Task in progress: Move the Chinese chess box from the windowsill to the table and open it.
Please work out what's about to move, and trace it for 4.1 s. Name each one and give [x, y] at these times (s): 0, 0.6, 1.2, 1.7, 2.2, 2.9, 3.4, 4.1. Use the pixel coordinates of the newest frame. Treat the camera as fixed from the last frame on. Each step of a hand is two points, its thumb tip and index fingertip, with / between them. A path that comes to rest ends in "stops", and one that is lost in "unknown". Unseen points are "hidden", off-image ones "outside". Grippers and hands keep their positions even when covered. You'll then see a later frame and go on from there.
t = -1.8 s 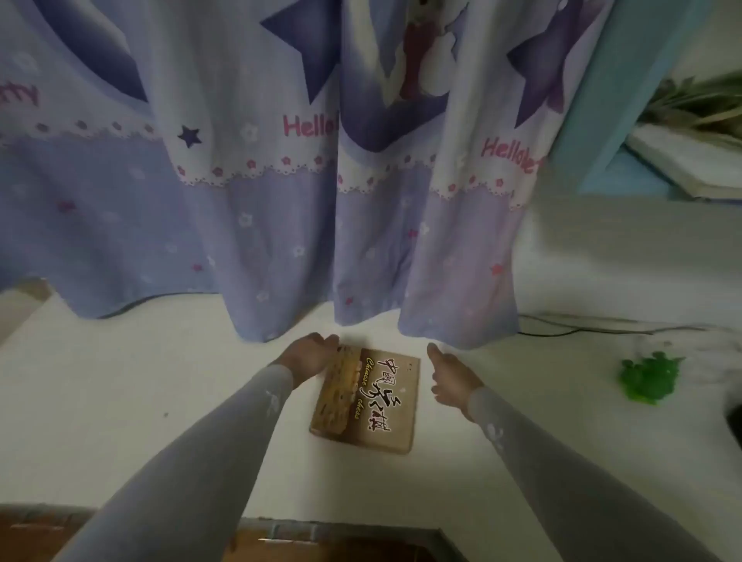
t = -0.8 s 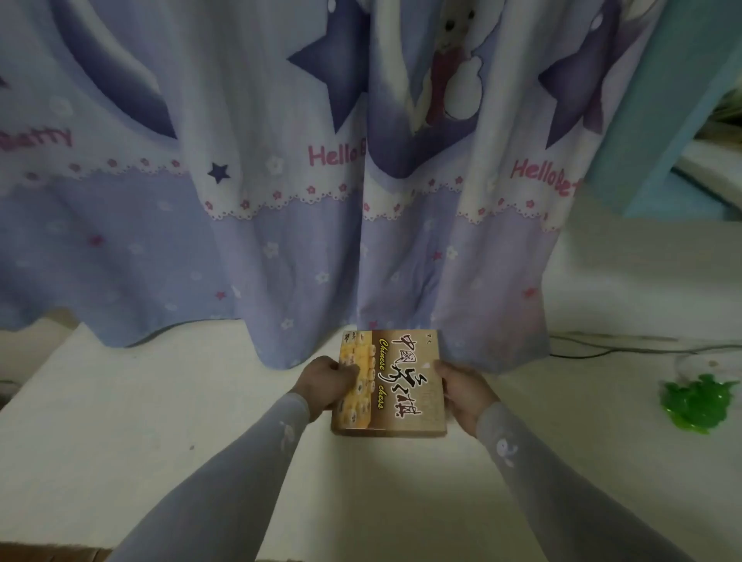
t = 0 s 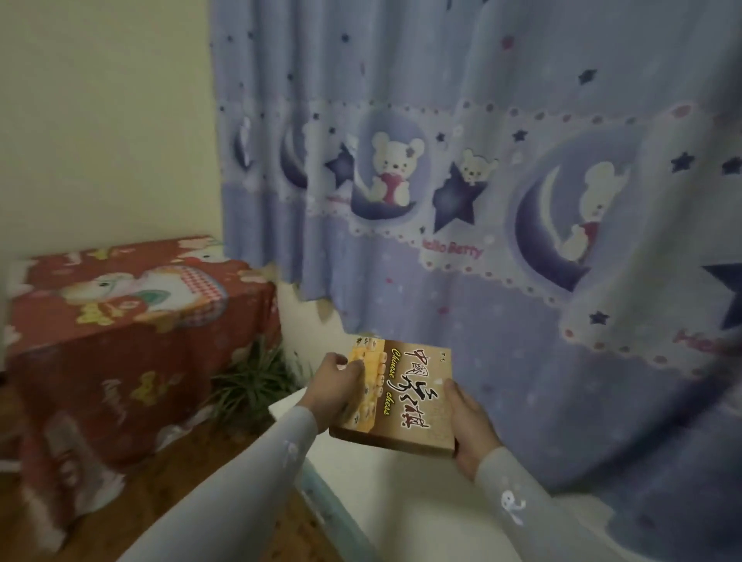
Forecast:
brown and yellow Chinese chess box lid: [395, 394] [80, 343] outside outside outside [3, 193] [58, 224] [29, 263]
left hand: [357, 358]/[351, 361] [23, 321]/[26, 322] outside outside outside outside/[1, 186] [69, 220]/[72, 218] [45, 257]/[52, 254]
right hand: [441, 383]/[431, 382] [118, 330]/[143, 317] outside outside outside [26, 196]/[43, 192] [75, 230]/[91, 227] [42, 268]/[59, 264]

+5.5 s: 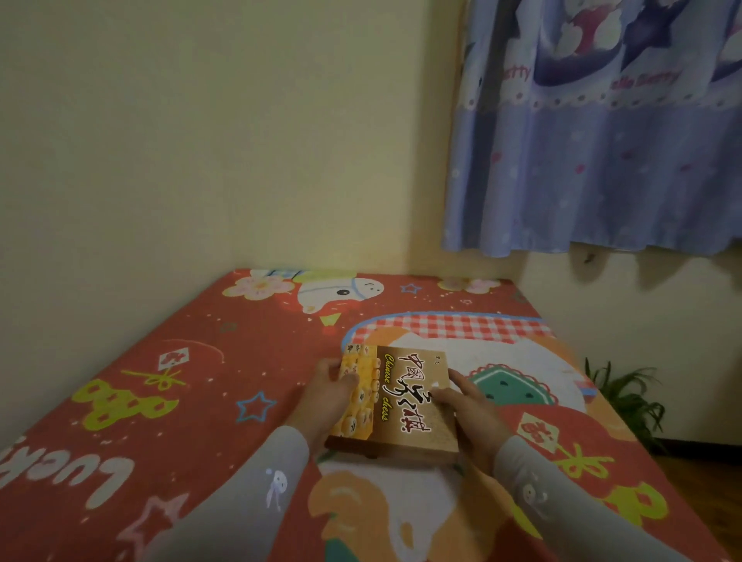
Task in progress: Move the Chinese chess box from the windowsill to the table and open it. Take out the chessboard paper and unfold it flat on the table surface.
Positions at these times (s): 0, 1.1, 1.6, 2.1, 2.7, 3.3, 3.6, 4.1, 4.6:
brown and yellow Chinese chess box lid: [395, 401] [440, 333] [421, 334] [419, 321] [286, 327] [264, 339] stops
left hand: [353, 372]/[349, 364] [413, 316]/[409, 311] [395, 319]/[397, 322] [392, 314]/[399, 314] [256, 324]/[253, 316] [303, 314]/[302, 310] [388, 324]/[388, 316] [402, 343]/[400, 331] [395, 293]/[391, 305]
right hand: [431, 396]/[431, 372] [469, 334]/[465, 324] [445, 333]/[452, 338] [440, 310]/[444, 316] [303, 330]/[314, 338] [378, 322]/[377, 315] [419, 335]/[422, 330] [427, 331]/[426, 337] [440, 287]/[433, 314]

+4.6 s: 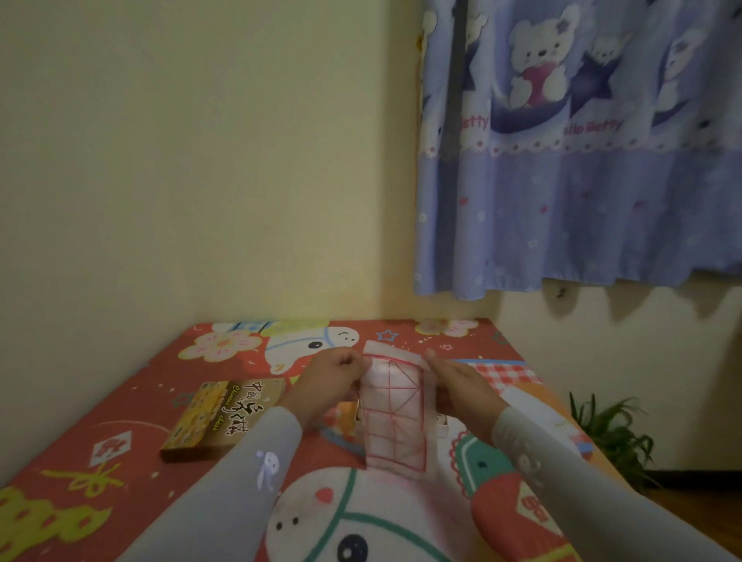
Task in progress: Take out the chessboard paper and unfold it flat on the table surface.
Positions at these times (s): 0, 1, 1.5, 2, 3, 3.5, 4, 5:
translucent chessboard paper with red grid: [397, 409] [418, 482] [413, 465] [406, 435] [406, 529] outside outside outside
left hand: [369, 358]/[365, 374] [430, 381]/[424, 378] [370, 364]/[382, 379] [317, 358]/[321, 371] [300, 529]/[305, 518] [281, 525]/[280, 532] outside [364, 555]/[345, 495]
right hand: [419, 350]/[414, 379] [424, 368]/[407, 376] [429, 371]/[416, 371] [442, 370]/[427, 373] [496, 456]/[485, 469] [472, 484]/[474, 534] outside/[425, 504] outside/[438, 486]

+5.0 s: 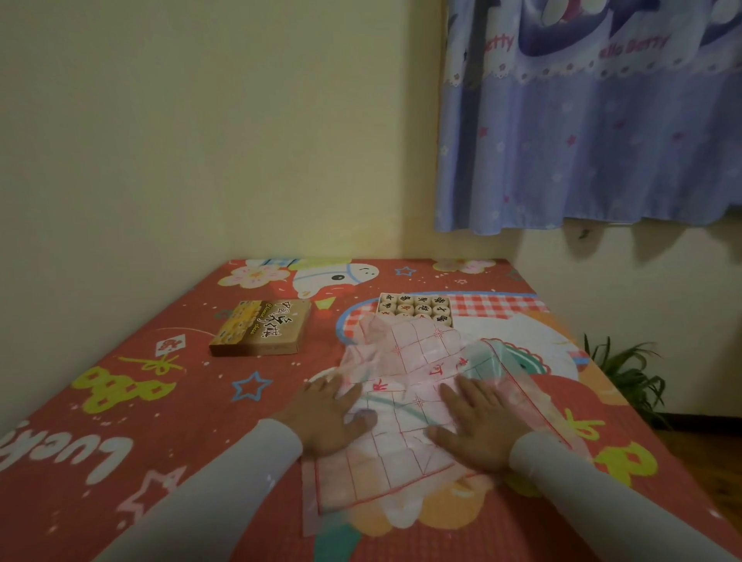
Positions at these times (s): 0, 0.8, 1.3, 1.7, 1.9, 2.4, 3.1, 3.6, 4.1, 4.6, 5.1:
translucent chessboard paper with red grid: [412, 411] [387, 436] [398, 427] [400, 434] [405, 444] [423, 442] [407, 428] [410, 427] stops
left hand: [374, 417]/[360, 382] [371, 418]/[349, 409] [372, 422]/[368, 378] [335, 371]/[323, 371] [361, 400]/[349, 375] [340, 393]/[330, 366] [348, 393]/[339, 366] [352, 404]/[351, 389] [323, 467]/[320, 420] [343, 419]/[337, 380] [342, 441]/[327, 405]
right hand: [430, 425]/[439, 378] [462, 417]/[461, 368] [442, 430]/[444, 386] [444, 440]/[434, 389] [450, 448]/[435, 394] [492, 413]/[490, 377] [468, 403]/[468, 367] [411, 422]/[406, 381] [404, 440]/[402, 389] [417, 439]/[420, 383] [491, 461]/[490, 408]

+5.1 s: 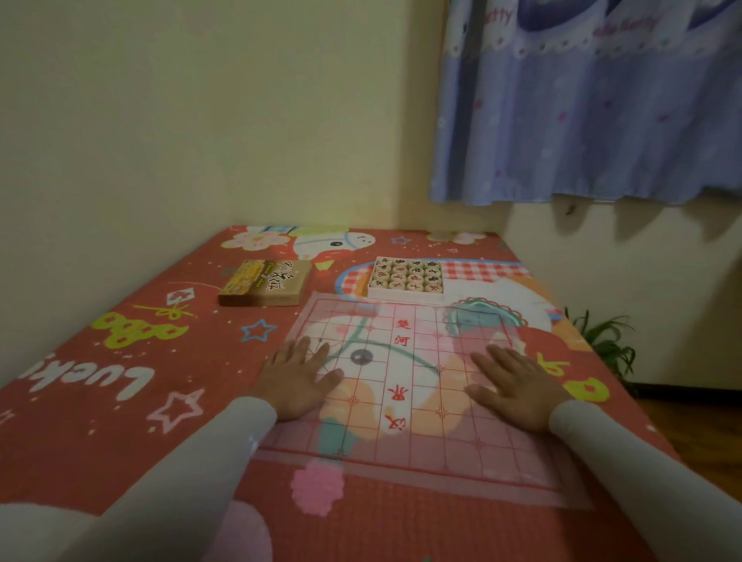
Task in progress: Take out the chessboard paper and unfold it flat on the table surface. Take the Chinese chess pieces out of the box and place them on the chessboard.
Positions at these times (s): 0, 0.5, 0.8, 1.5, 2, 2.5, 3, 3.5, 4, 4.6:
translucent chessboard paper with red grid: [400, 367] [408, 386] stops
left hand: [342, 371]/[328, 347] [363, 324]/[354, 310] [363, 318]/[354, 301] [372, 315]/[365, 299] [369, 356]/[359, 327] [372, 298]/[361, 289] [384, 275]/[382, 276] [384, 262]/[385, 260] [389, 270]/[389, 262] [386, 266]/[390, 254]
right hand: [470, 385]/[472, 349] [453, 327]/[460, 309] [440, 330]/[445, 309] [457, 331]/[459, 312] [455, 348]/[454, 321] [449, 305]/[454, 299] [426, 282]/[429, 284] [426, 264]/[429, 263] [427, 275]/[429, 268] [430, 270]/[429, 260]

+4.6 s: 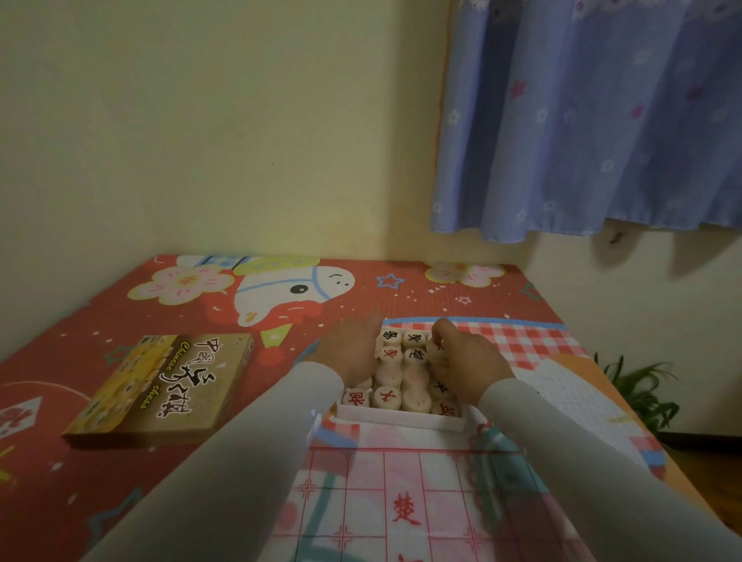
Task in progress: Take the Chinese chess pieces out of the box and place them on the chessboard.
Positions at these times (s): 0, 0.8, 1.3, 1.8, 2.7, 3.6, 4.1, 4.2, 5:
handful of round wooden chess pieces: hidden hidden [361, 341] [343, 426] [325, 485] [329, 478] [347, 496] [354, 502] [261, 491]
round wooden chess piece with red character: hidden hidden [426, 316] [361, 381] [353, 401] [461, 453] stops
round wooden chess piece with black character: hidden hidden hidden hidden [318, 457] [324, 454] [346, 470] [353, 476] [405, 495]
left hand: [368, 351]/[375, 332] [393, 367]/[392, 336] [378, 342]/[363, 325] [337, 372]/[345, 398] [331, 425]/[354, 439] [338, 416]/[360, 428] [361, 435]/[375, 448] [369, 441]/[385, 451] [272, 438]/[286, 453]
right hand: [439, 357]/[437, 339] [418, 349]/[419, 328] [416, 344]/[433, 322] [355, 445]/[360, 391] [355, 419]/[359, 383] [464, 457]/[462, 450] [441, 459]/[443, 446] [410, 484]/[422, 475] [395, 504]/[397, 486]

